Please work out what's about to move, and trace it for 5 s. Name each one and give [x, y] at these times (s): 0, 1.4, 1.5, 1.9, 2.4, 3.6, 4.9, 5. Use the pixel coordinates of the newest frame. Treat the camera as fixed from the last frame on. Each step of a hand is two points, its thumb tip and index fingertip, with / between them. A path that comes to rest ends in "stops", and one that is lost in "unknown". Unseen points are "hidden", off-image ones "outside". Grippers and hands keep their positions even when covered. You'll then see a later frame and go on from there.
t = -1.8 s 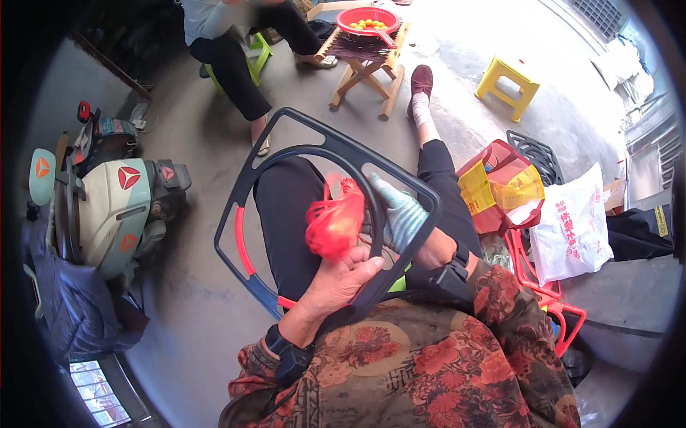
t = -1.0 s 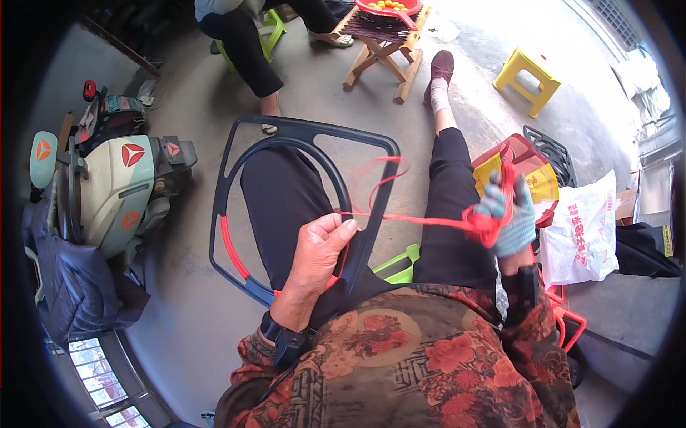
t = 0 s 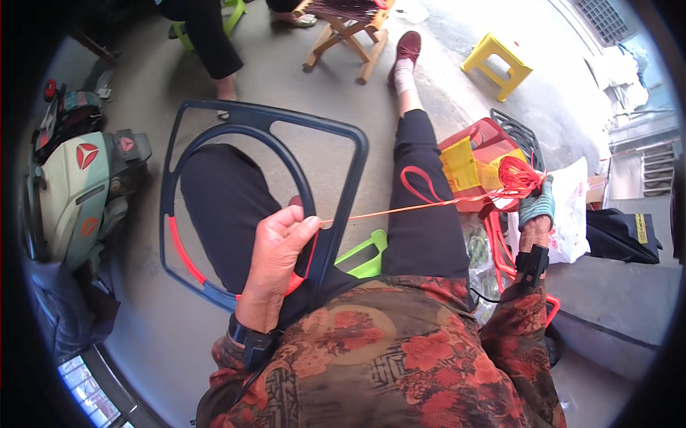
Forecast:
dark plastic frame with inner ring: [252, 203] [250, 206] [249, 207] [254, 202] [276, 187] [258, 197] [257, 202] [254, 202]
bundle of red cord: [519, 179] [513, 217] [518, 224] [456, 191] [361, 210] [426, 168] [481, 224] [480, 217]
left hand: [316, 220]/[319, 219] [318, 214]/[320, 217] [317, 212]/[316, 211] [317, 216]/[318, 216] [356, 225]/[362, 210] [323, 207]/[324, 209] [314, 203]/[320, 204] [312, 203]/[318, 203]
right hand: [549, 174]/[537, 170] [527, 174]/[514, 182] [536, 187]/[524, 194] [457, 171]/[457, 160] [350, 149]/[313, 162] [428, 165]/[433, 154] [492, 187]/[476, 193] [500, 183]/[481, 183]

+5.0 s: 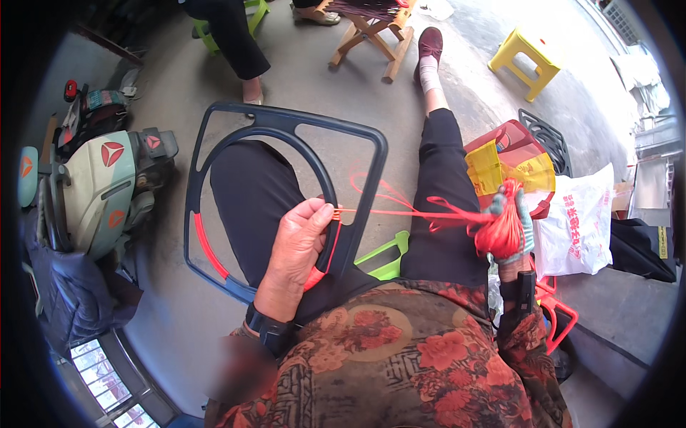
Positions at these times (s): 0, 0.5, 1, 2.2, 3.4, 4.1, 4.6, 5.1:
dark plastic frame with inner ring: [273, 205] [271, 204] [293, 199] [268, 210] [287, 195] [244, 218] [226, 217] [259, 209]
bundle of red cord: [502, 225] [538, 194] [377, 166] [542, 218] [385, 224] [546, 212] [571, 221] [400, 201]
left hand: [330, 207]/[337, 208] [317, 216]/[324, 217] [362, 228]/[368, 230] [330, 210]/[337, 210] [376, 237]/[380, 216] [328, 213]/[337, 221] [304, 209]/[309, 209] [323, 211]/[324, 213]
right hand: [524, 191]/[505, 189] [550, 172]/[538, 173] [396, 147]/[392, 135] [564, 194]/[555, 193] [385, 188]/[340, 167] [560, 185]/[547, 179] [573, 188]/[567, 193] [378, 192]/[369, 179]

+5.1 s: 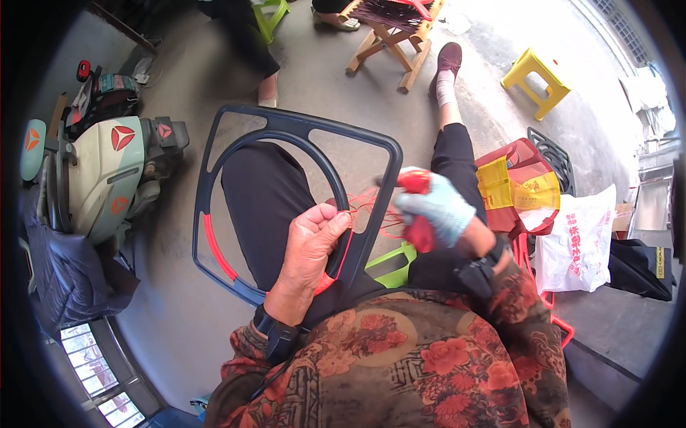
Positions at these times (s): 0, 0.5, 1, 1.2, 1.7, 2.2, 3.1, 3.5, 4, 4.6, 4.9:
dark plastic frame with inner ring: [285, 205] [275, 206] [275, 209] [274, 212] [255, 218] stops
bundle of red cord: [417, 209] [402, 220] [404, 220] [403, 222] [439, 235] [453, 236] [457, 210] [399, 227] [423, 224] [394, 212] [396, 209]
left hand: [344, 213]/[344, 215] [337, 211]/[352, 210] [342, 216]/[349, 226] [344, 220]/[349, 232] [339, 223]/[333, 207] [369, 253]/[382, 220] [311, 209]/[317, 197] [299, 212]/[304, 201] [344, 222]/[345, 204] [341, 219]/[348, 220] [340, 215]/[346, 216]
right hand: [397, 198]/[388, 185] [373, 211]/[377, 213] [377, 225]/[377, 220] [378, 229]/[378, 223] [408, 240]/[412, 237] [426, 228]/[421, 227] [445, 212]/[444, 195] [377, 240]/[378, 237] [397, 217]/[393, 208] [362, 207]/[362, 198] [359, 202]/[360, 197]

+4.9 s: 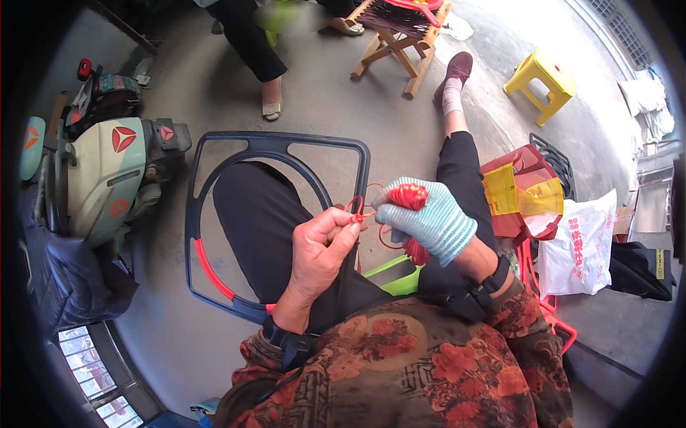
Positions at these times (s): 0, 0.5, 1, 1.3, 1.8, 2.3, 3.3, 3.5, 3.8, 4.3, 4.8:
bundle of red cord: [412, 217] [384, 238] [383, 241] [404, 217] [404, 227] [414, 232] [440, 190] [450, 189] [441, 173] [407, 278] [397, 220]
left hand: [355, 223]/[361, 224] [362, 229]/[363, 226] [364, 231]/[362, 227] [354, 226]/[354, 213] [363, 226]/[363, 221] [359, 226]/[354, 202] [405, 252]/[393, 195] [404, 236]/[404, 229] [398, 238]/[397, 233] [396, 254]/[395, 249] [391, 240]/[394, 239]
right hand: [375, 211]/[375, 205] [379, 234]/[374, 215] [380, 237]/[379, 224] [387, 223]/[393, 207] [374, 220]/[375, 216] [398, 200]/[389, 209] [454, 165]/[423, 154] [473, 153]/[429, 141] [442, 181]/[444, 154] [426, 285]/[415, 265] [399, 239]/[413, 224]

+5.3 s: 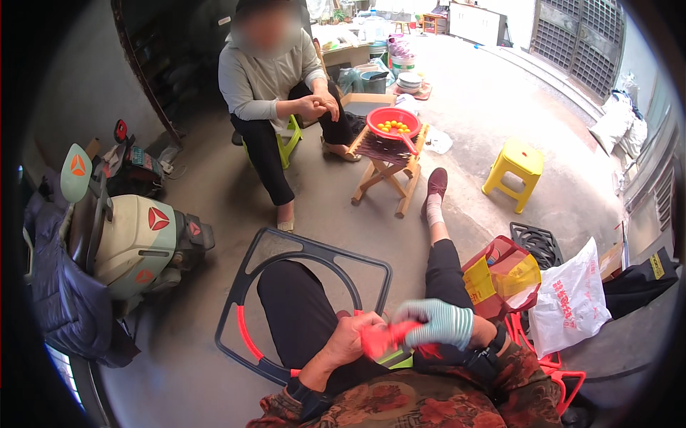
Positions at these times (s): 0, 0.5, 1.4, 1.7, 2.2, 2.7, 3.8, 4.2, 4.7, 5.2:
bundle of red cord: [394, 336] [395, 331] [391, 317] [396, 364] [399, 295] [416, 317] [419, 296] [411, 304] [426, 299] [521, 249]
left hand: [386, 326]/[385, 330] [388, 329]/[389, 328] [388, 327]/[390, 325] [387, 328]/[388, 327] [391, 330]/[393, 328] [390, 332]/[391, 329] [387, 327]/[388, 329] [391, 332]/[394, 332] [391, 330]/[394, 330] [381, 324]/[379, 313]
right hand: [402, 342]/[391, 330] [402, 337]/[396, 323] [403, 328]/[403, 314] [408, 360]/[402, 343] [409, 307]/[415, 291] [420, 320]/[420, 308] [427, 299]/[429, 288] [418, 310]/[423, 295] [422, 310]/[417, 285] [526, 240]/[509, 233]

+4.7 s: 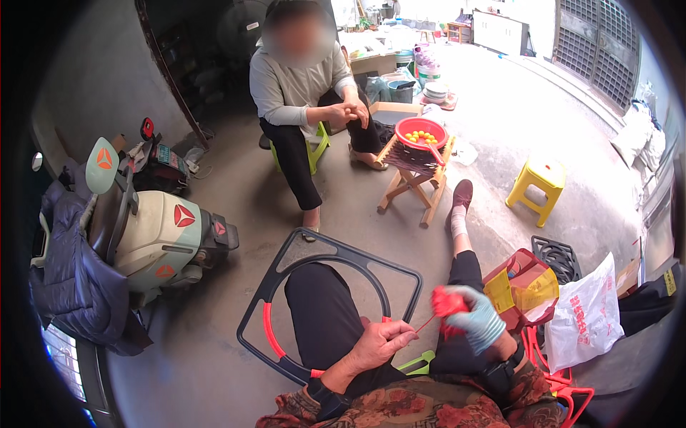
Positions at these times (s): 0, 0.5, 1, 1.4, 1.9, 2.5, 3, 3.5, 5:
dark plastic frame with inner ring: [328, 312] [328, 312] [335, 312] [335, 310] [361, 309] [350, 311] [352, 309] [333, 311] [352, 307]
bundle of red cord: [449, 307] [542, 261] [568, 235] [498, 297] [394, 313] [426, 323] [429, 321] [507, 301] [430, 326]
left hand: [413, 336]/[415, 337] [404, 330]/[403, 319] [385, 319]/[386, 321] [382, 324]/[381, 329] [418, 343]/[422, 346] [412, 340]/[417, 339] [409, 338]/[412, 340] [383, 317]/[388, 321] [405, 328]/[408, 334]
right hand: [444, 318]/[441, 293] [547, 252]/[532, 246] [572, 221]/[559, 216] [496, 290]/[501, 282] [416, 286]/[405, 285] [411, 304]/[389, 289] [433, 297]/[396, 292] [525, 274]/[513, 278] [404, 308]/[391, 303]

